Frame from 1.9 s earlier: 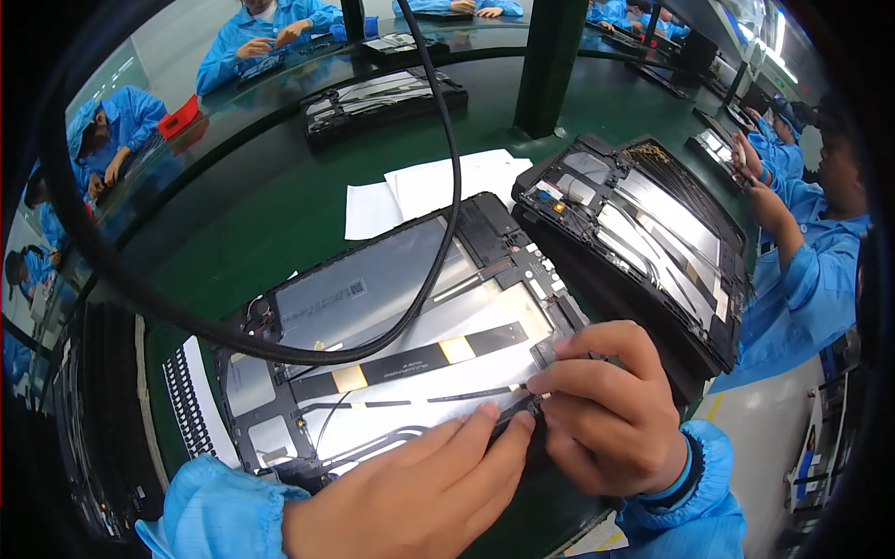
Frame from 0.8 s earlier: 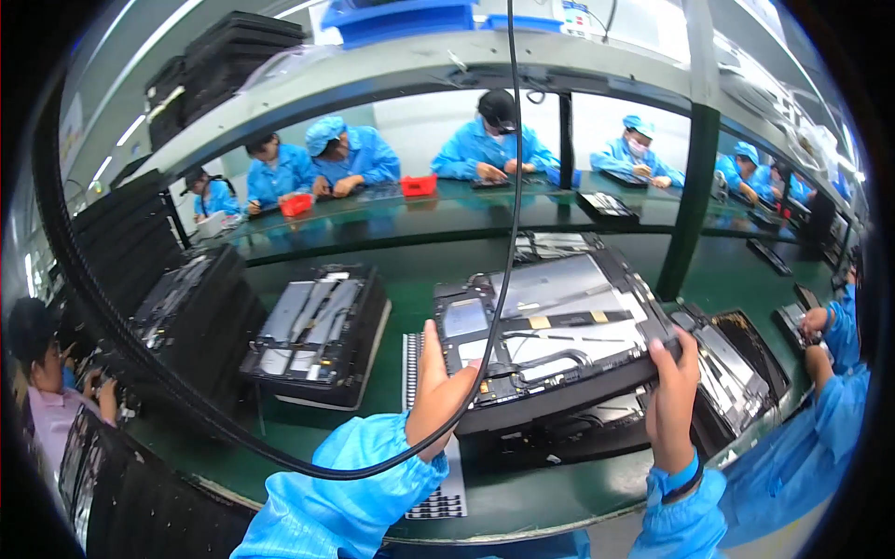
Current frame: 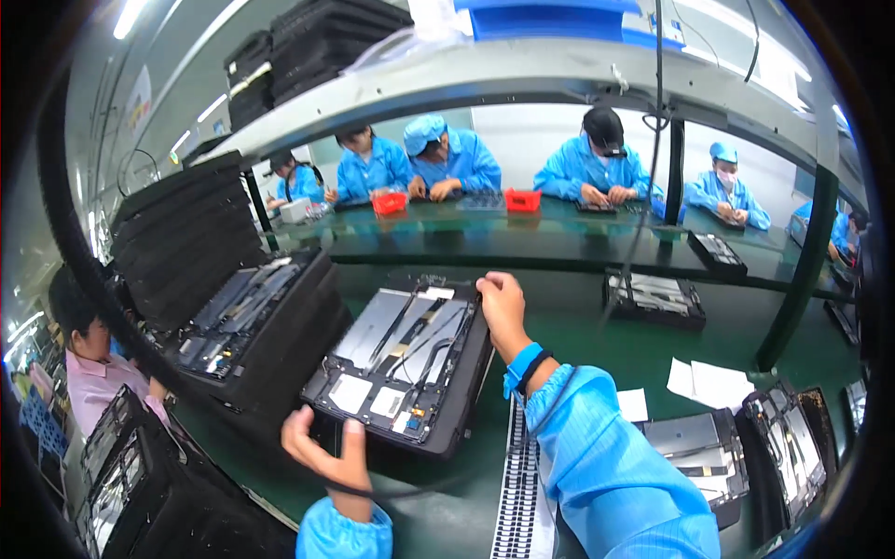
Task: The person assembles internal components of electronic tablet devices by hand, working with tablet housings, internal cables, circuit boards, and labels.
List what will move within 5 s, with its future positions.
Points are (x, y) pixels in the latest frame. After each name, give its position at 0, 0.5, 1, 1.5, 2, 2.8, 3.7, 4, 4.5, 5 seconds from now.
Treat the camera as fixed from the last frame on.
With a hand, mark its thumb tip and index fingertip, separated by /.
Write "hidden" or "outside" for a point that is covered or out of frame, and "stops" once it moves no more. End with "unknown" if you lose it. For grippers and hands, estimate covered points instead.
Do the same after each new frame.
open tablet housing on black foam tray: (654, 296) (654, 296) (654, 296) (654, 296) (602, 300) (669, 444) (658, 470) stops
left hand: (349, 427)/(306, 411) (343, 371)/(348, 345) (318, 362)/(334, 352) (584, 341)/(573, 320) (580, 292)/(548, 280) (618, 484)/(583, 446) outside outside (597, 549)/(618, 546) (608, 551)/(627, 547)
right hand: (480, 282)/(488, 277) (475, 312)/(477, 308) (490, 296)/(493, 312) (679, 346)/(687, 339) (649, 292)/(661, 311) (755, 450)/(753, 446) outside outside (667, 532)/(674, 528) (663, 525)/(669, 521)

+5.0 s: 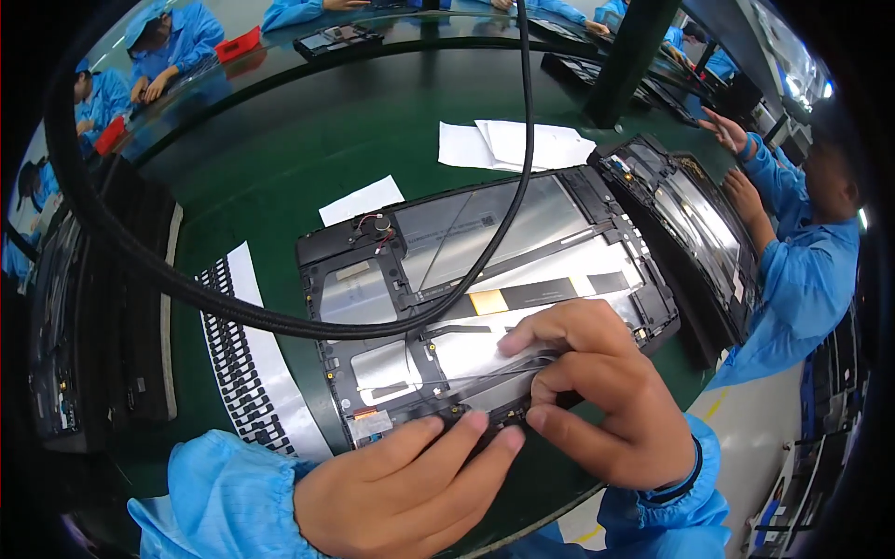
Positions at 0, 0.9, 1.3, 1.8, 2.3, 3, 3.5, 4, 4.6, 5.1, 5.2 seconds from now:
open tablet housing on black foam tray: (482, 300) (482, 300) (482, 300) (482, 300) (482, 300) (482, 300) (482, 300) (482, 300) (503, 286) (481, 273) (432, 241)
left hand: (460, 480)/(491, 463) (470, 469)/(501, 445) (354, 551)/(373, 524) (353, 545)/(372, 512) (515, 526)/(555, 490) (558, 447)/(577, 417) (598, 423)/(618, 378) (619, 397)/(637, 349) (374, 428)/(385, 361) (327, 386)/(274, 268) (270, 430)/(172, 268)
right hand: (539, 413)/(549, 406) (547, 421)/(552, 410) (508, 512)/(502, 498) outside (685, 352)/(682, 351) (635, 362)/(642, 356) (655, 363)/(665, 345) (635, 364)/(647, 350) (655, 327)/(663, 298) (676, 263)/(669, 244) (682, 212)/(656, 186)

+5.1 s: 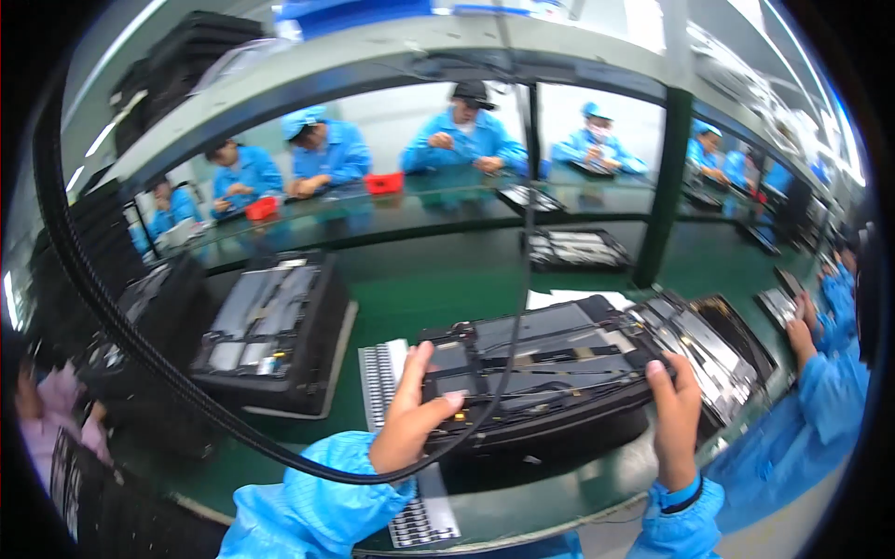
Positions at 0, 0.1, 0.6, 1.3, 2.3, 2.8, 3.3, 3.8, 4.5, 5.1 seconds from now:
open tablet housing on black foam tray: (534, 370) (512, 346) (270, 295) (264, 312) (265, 301) stops
open tablet housing on black foam tray: (576, 249) (576, 249) (576, 249) (576, 249) (576, 249) (512, 252) (493, 254) (530, 249) (540, 392) (540, 392)
left hand: (454, 398)/(432, 350) (435, 394)/(400, 328) (240, 375)/(184, 346) (212, 363)/(191, 352) (468, 299)/(462, 278) (482, 277)/(460, 258) (476, 272)/(453, 255) (504, 278)/(446, 238) (427, 485)/(435, 445) (428, 529)/(448, 509)
right hand: (651, 368)/(654, 360) (639, 334)/(633, 324) (346, 223)/(348, 230) (320, 234)/(323, 245) (578, 289)/(583, 261) (562, 283)/(566, 275) (540, 264)/(544, 267) (613, 220)/(618, 240) (627, 432)/(638, 414) (458, 540)/(457, 529)

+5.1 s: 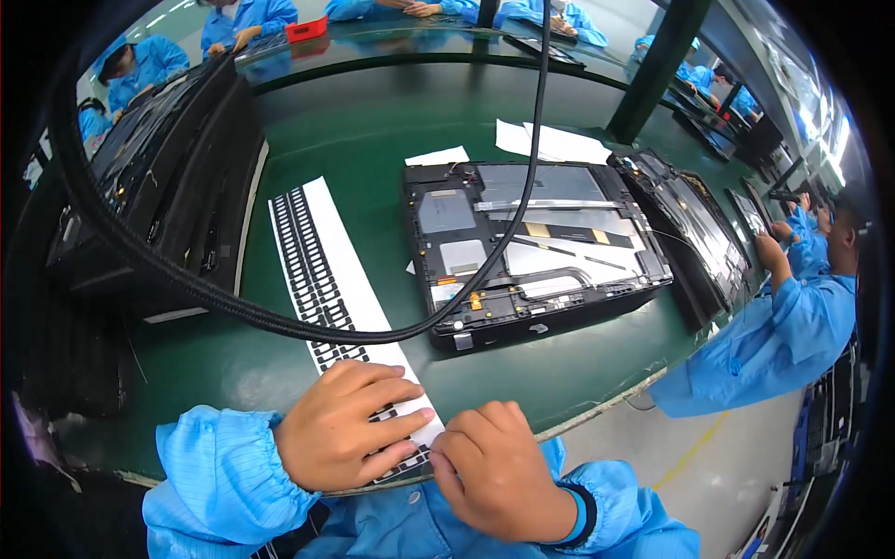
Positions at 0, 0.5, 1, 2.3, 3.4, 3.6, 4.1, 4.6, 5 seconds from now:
left hand: (404, 447)/(427, 417) (475, 406)/(509, 381) (484, 357)/(511, 341) (527, 364)/(544, 337) (387, 455)/(415, 416) (412, 455)/(446, 419) (559, 344)/(583, 323) (572, 347)/(600, 311) (623, 340)/(634, 298)
right hand: (446, 456)/(445, 444) (611, 331)/(616, 320) (571, 333)/(577, 323) (571, 351)/(572, 330) (433, 490)/(438, 461) (578, 414)/(588, 396) (638, 310)/(643, 304) (634, 314)/(642, 306) (647, 321)/(655, 305)

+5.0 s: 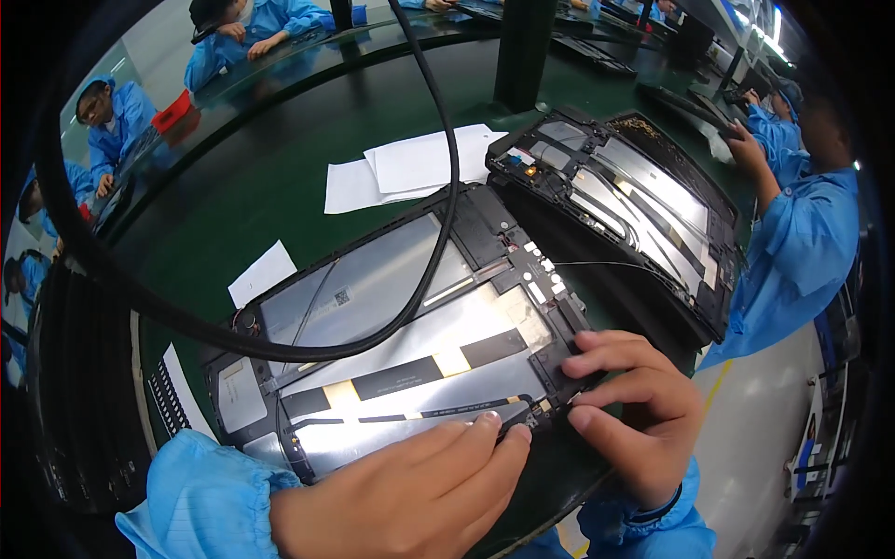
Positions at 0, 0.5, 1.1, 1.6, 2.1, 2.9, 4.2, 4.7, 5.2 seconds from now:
open tablet housing on black foam tray: (399, 349) (399, 349) (399, 349) (401, 340) hidden (47, 399) hidden hidden hidden
left hand: (509, 505)/(521, 447) (515, 498)/(525, 459) (395, 531)/(449, 497) (292, 424)/(241, 340) unknown
right hand: (572, 427)/(579, 410) (556, 430)/(558, 414) (589, 392)/(601, 361) (597, 303)/(608, 266) (58, 182)/(68, 173) (72, 214)/(76, 226) outside (468, 506)/(469, 501) (452, 450)/(456, 442)

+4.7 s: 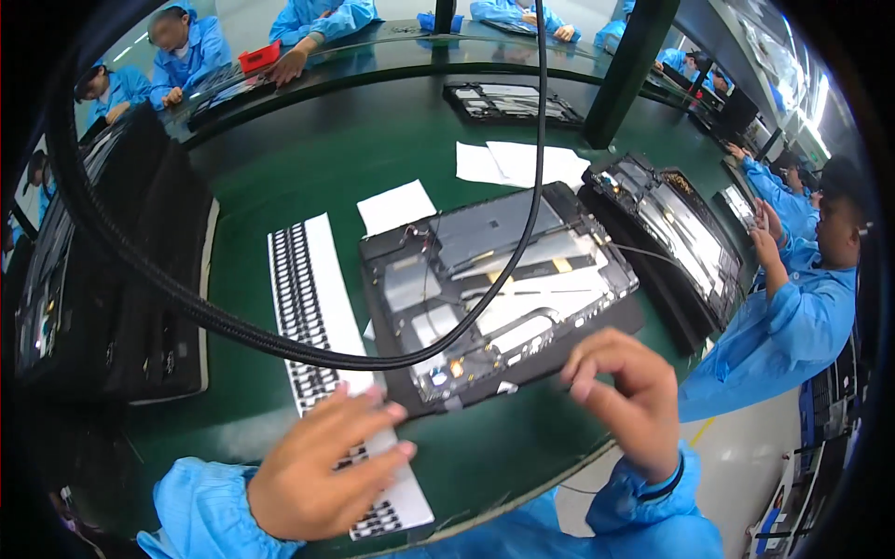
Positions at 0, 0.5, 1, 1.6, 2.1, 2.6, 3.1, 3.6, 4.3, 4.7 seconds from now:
left hand: (379, 482)/(407, 451) (463, 419)/(491, 394) (493, 413)/(516, 387) (485, 411)/(507, 385) (433, 451)/(468, 422) (358, 489)/(376, 469) (416, 487)/(455, 460) (543, 374)/(567, 345) (570, 369)/(587, 333) (562, 368)/(586, 329)
right hand: (573, 393)/(577, 385) (552, 359)/(554, 354) (548, 363)/(550, 354) (552, 365)/(550, 350) (550, 399)/(550, 380) (380, 511)/(389, 506) (631, 365)/(635, 364) (610, 317)/(612, 311) stops

